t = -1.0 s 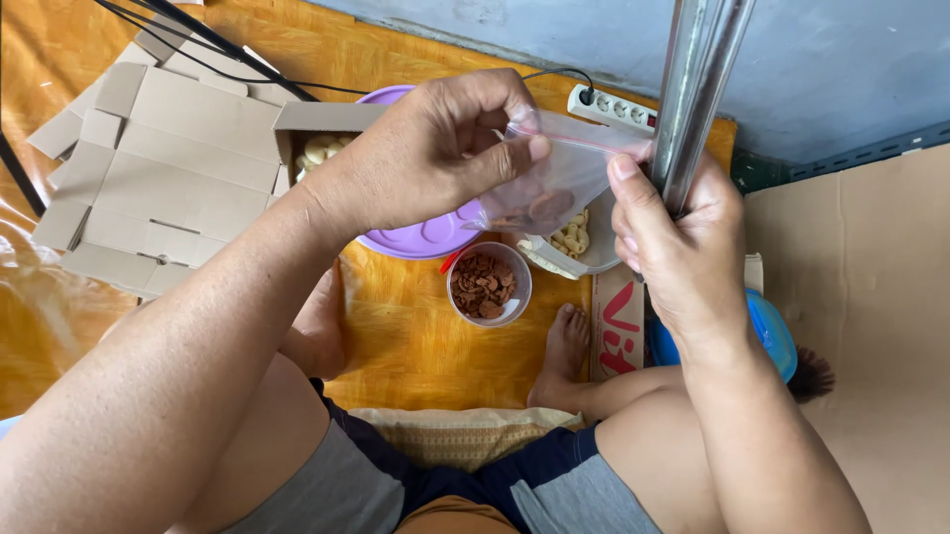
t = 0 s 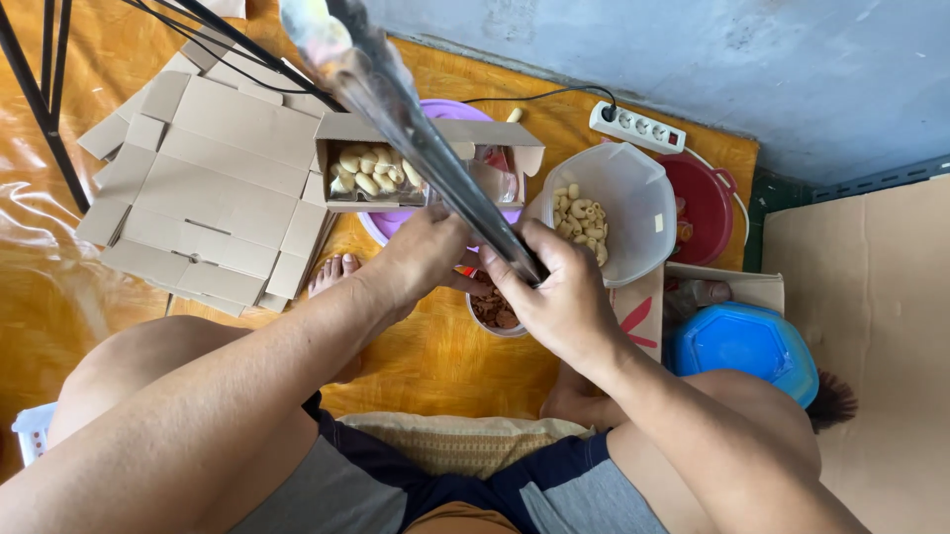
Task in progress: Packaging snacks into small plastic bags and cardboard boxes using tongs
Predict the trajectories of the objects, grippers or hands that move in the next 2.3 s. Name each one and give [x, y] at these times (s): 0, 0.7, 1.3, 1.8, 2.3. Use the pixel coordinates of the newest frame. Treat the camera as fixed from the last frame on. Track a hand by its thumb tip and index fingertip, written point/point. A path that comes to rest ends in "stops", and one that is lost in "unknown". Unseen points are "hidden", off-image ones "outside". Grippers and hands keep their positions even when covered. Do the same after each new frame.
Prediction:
metal tongs: [416, 141] [566, 140] [559, 150] [592, 139] [615, 84]
small clear zip bag of brown snacks: [463, 234] [415, 174] [410, 172] [413, 174] hidden
left hand: [487, 205]/[491, 230] [406, 168]/[410, 175] [382, 172]/[365, 157] [418, 224]/[402, 188] [453, 188]/[437, 186]
right hand: [492, 248]/[496, 257] [572, 256]/[569, 255] [568, 261]/[567, 261] [585, 249]/[583, 245] [594, 173]/[597, 185]

